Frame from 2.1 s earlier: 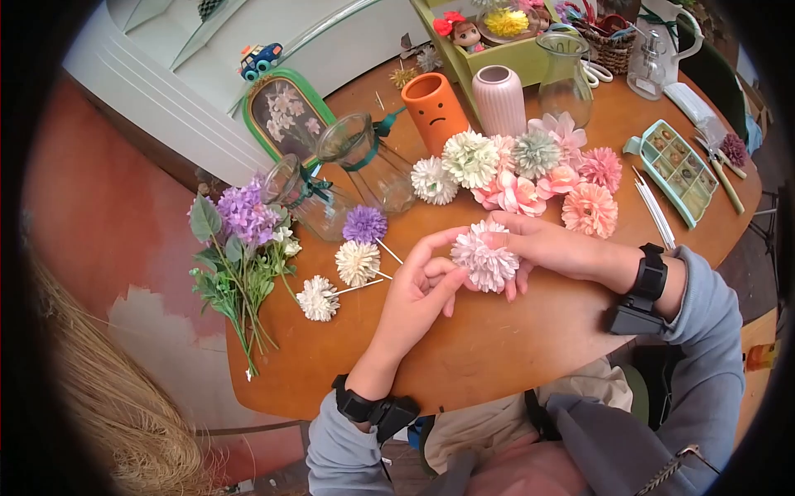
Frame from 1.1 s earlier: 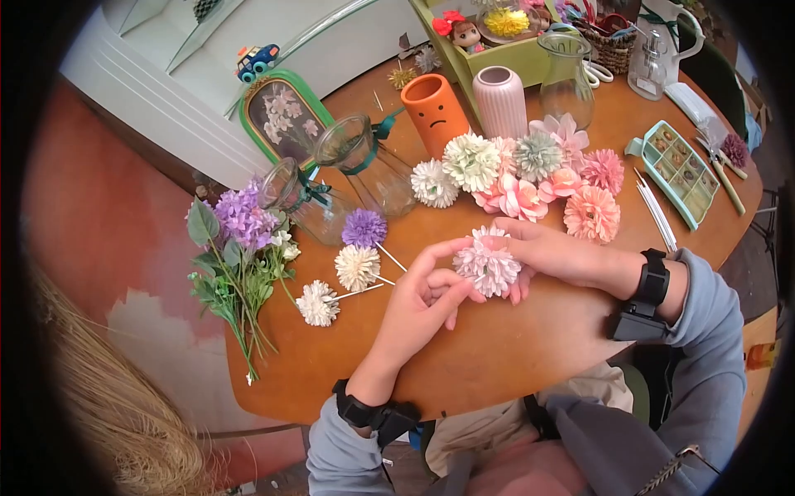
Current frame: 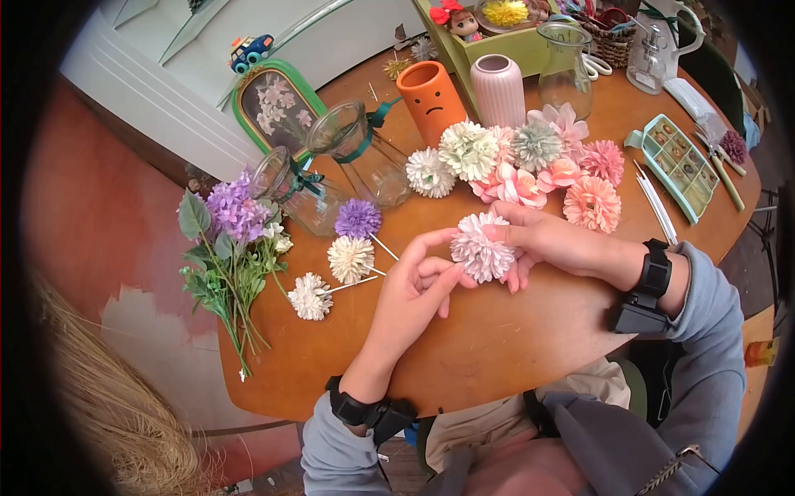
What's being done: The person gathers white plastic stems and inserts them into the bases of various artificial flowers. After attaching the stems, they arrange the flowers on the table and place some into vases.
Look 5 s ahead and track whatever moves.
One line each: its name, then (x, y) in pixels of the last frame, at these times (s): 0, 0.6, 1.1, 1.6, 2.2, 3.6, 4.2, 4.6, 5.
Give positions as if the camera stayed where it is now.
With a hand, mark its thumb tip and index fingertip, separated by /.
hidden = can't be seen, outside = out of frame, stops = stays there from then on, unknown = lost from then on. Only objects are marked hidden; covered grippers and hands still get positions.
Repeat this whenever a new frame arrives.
pale pink pompom flower: (483, 247) (480, 271) (453, 269) (340, 220) stops
white pompom flower: (311, 296) (311, 296) (311, 296) (311, 296) (317, 297) (414, 227) (387, 218) stops
pink rose flower: (522, 188) (522, 188) (522, 188) (522, 188) (522, 188) (522, 188) (522, 188) (514, 187) (494, 241)
left hand: (459, 269)/(455, 234) (456, 285)/(464, 245) (452, 284)/(446, 250) (343, 237)/(310, 215) (335, 312)/(309, 286) (387, 253)/(382, 235) (442, 274)/(417, 220) (444, 271)/(451, 254) (444, 272)/(449, 251)
right hand: (486, 227)/(488, 241) (482, 275)/(494, 258) (485, 242)/(469, 246) (489, 235)/(475, 252) (488, 239)/(477, 254) (494, 245)/(480, 259) (499, 224)/(483, 236) (521, 188)/(502, 164) (506, 235)/(483, 216)

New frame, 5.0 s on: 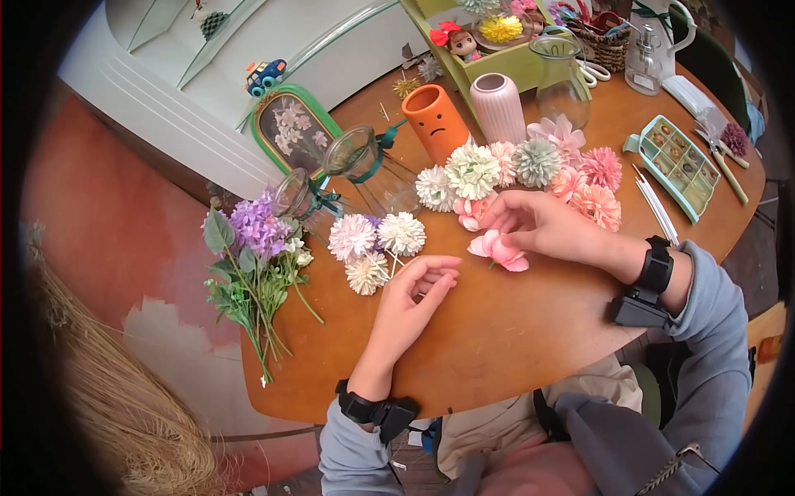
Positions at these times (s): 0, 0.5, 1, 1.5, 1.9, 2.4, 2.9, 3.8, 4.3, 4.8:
pink rose flower: (498, 250) (487, 277) (471, 278) (447, 263) (450, 257) (449, 256) (451, 255) (458, 279) stops
left hand: (451, 281)/(455, 261) (474, 292)/(470, 253) (469, 293)/(470, 278) (440, 279)/(432, 253) (442, 282)/(430, 231) (442, 280)/(429, 229) (440, 279)/(429, 230) (449, 283)/(453, 273) stops
right hand: (508, 245)/(485, 227) (495, 268)/(474, 248) (492, 253)/(475, 239) (566, 212)/(572, 192) (646, 219)/(660, 209) (660, 207)/(663, 199) (660, 179)/(660, 173) (489, 271)/(498, 289) stops

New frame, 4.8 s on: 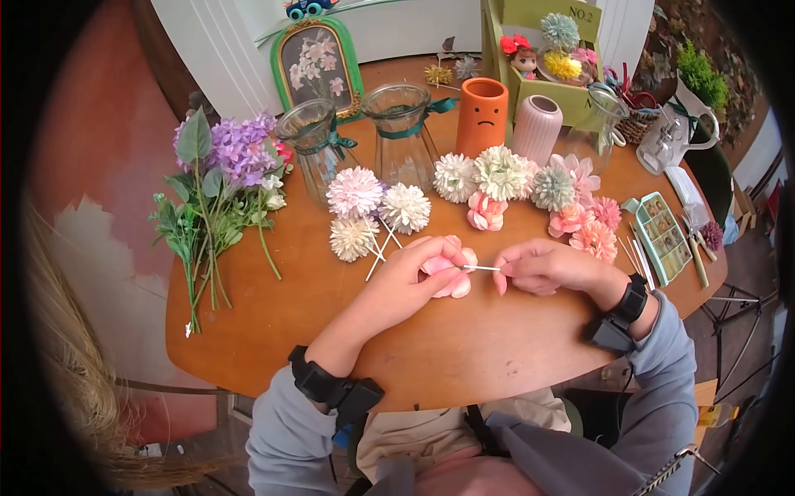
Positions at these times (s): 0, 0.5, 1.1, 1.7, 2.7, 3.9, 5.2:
pink rose flower: (450, 273) (454, 277) (472, 265) (482, 260) (457, 251) (459, 259) (467, 287)
white plastic stem: (489, 269) (490, 276) (493, 275) hidden (485, 259) (531, 229) (516, 254)
left hand: (454, 273)/(461, 265) (453, 282)/(463, 273) (478, 283)/(477, 246) (454, 243)/(463, 223) (435, 227)/(445, 247) (428, 248)/(442, 235) (451, 281)/(464, 269)
right hand: (505, 268)/(502, 293) (504, 275)/(497, 300) (499, 275)/(494, 296) (504, 258)/(501, 271) (503, 258)/(498, 270) (523, 234)/(519, 238) (509, 262)/(507, 267)

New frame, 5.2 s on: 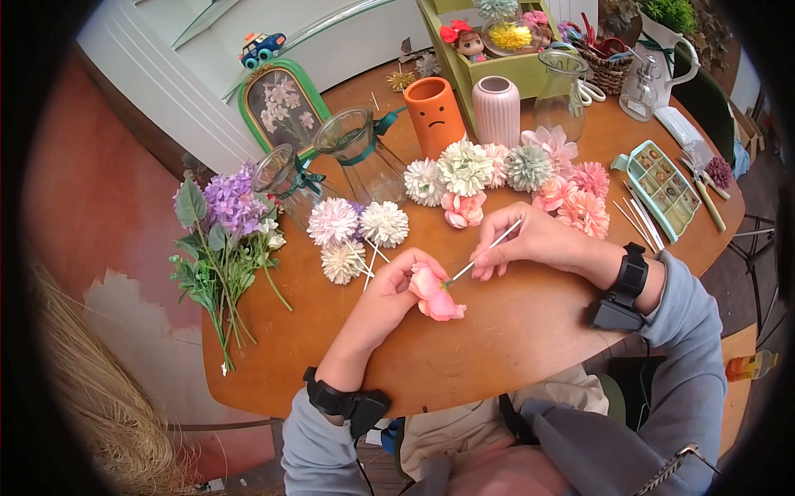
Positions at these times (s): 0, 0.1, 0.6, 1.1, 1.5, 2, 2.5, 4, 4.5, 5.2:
pink rose flower: (435, 294) (438, 296) (407, 251) (400, 217) (396, 207) (422, 236) stops
pale green pompom flower: (465, 167) (465, 167) (465, 167) (465, 167) (461, 167) (451, 156) (430, 266) (411, 249) (414, 253) (419, 268)
white plastic stem: (487, 249) (488, 253) (457, 245) (451, 242) (428, 263) (398, 288) (398, 288) (398, 288) (398, 288) hidden
white plastic stem: hidden hidden hidden hidden hidden hidden hidden hidden (446, 283) (450, 260)
left hand: (432, 287)/(440, 274) (433, 287)/(443, 276) (380, 243)/(390, 223) (437, 280)/(453, 242) (387, 254)/(396, 249) (388, 251)/(389, 227) (423, 281)/(424, 242) (391, 262)/(387, 255) (394, 257)/(398, 262) (423, 277)/(420, 254)
right hand: (480, 259)/(482, 264) (479, 263)/(481, 267) (479, 239)/(478, 257) (475, 250)/(465, 265) (500, 195)/(476, 184) (500, 191)/(472, 161) (489, 244)/(449, 237) (622, 213)/(621, 202) (470, 288)/(466, 293) (473, 254)/(470, 263)

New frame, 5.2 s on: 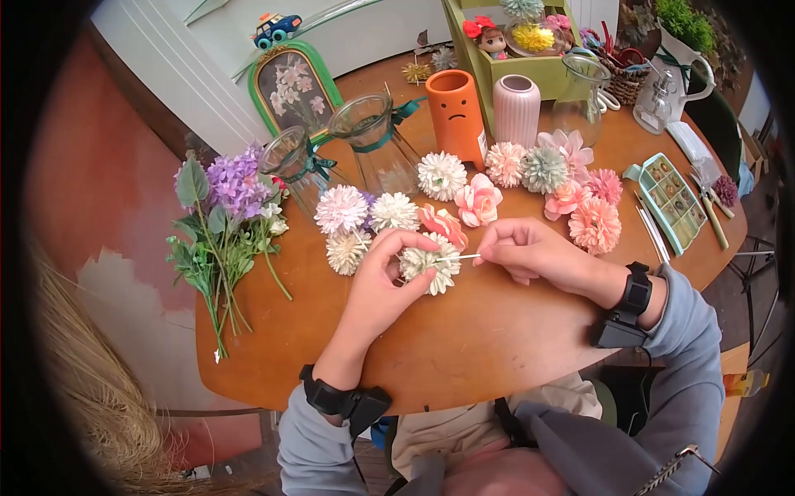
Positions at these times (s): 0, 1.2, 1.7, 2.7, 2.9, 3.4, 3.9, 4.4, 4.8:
pale green pompom flower: (430, 263) (435, 266) (436, 230) (405, 235) (399, 222) (414, 232) stops
peach pompom flower: (506, 164) (506, 164) (506, 164) (506, 164) (506, 164) (507, 164) (499, 151) (442, 253) (376, 223)
white plastic stem: (463, 257) (468, 265) (471, 242) hidden hidden hidden hidden hidden hidden
left hand: (434, 273)/(433, 249) (437, 285)/(443, 262) (432, 261)/(425, 218) (440, 288)/(453, 271) (437, 277)/(435, 235) (444, 278)/(460, 255) (445, 282)/(451, 233) (443, 280)/(432, 217) (374, 239)/(389, 225)
right hand: (488, 252)/(484, 261) (483, 257)/(480, 269) (488, 240)/(488, 267) (498, 217)/(484, 243) (502, 212)/(486, 231) (527, 189)/(507, 169) (534, 174)/(518, 144) (509, 245)/(465, 230) (502, 245)/(464, 231)

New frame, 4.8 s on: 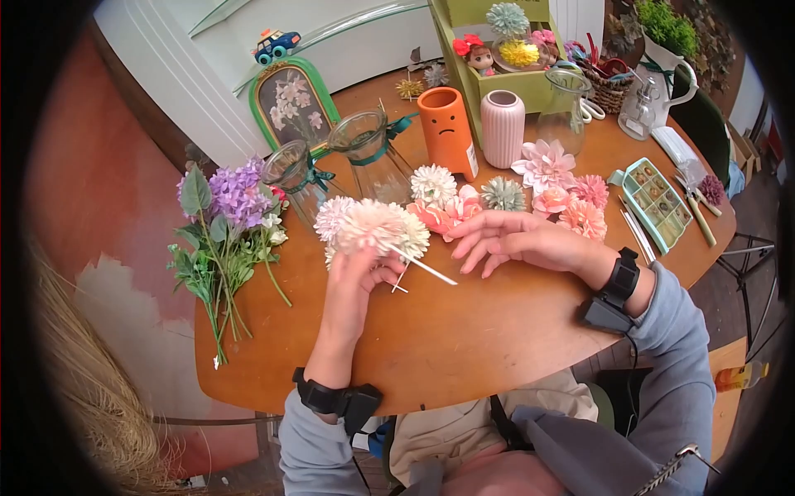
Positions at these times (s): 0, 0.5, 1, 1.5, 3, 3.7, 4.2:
pink rose flower: (430, 217) (430, 217) (430, 217) (430, 217) (384, 220) (404, 232) (404, 232)
pale green pompom flower: (411, 237) (411, 237) (421, 242) (424, 250) (378, 250) (388, 268) (388, 268)
peach pompom flower: (373, 229) (356, 248) stops
left hand: (371, 244)/(384, 232) (360, 238)/(348, 207) (441, 295)/(445, 241) (449, 306)/(461, 263) (419, 253)/(405, 215) (446, 279)/(466, 252) (443, 276)/(463, 261)
right hand: (489, 247)/(454, 236) (487, 236)/(462, 233) (496, 223)/(471, 215) (485, 248)/(453, 227) (483, 219)/(454, 197) (600, 242)/(615, 233) (644, 239)/(650, 234)

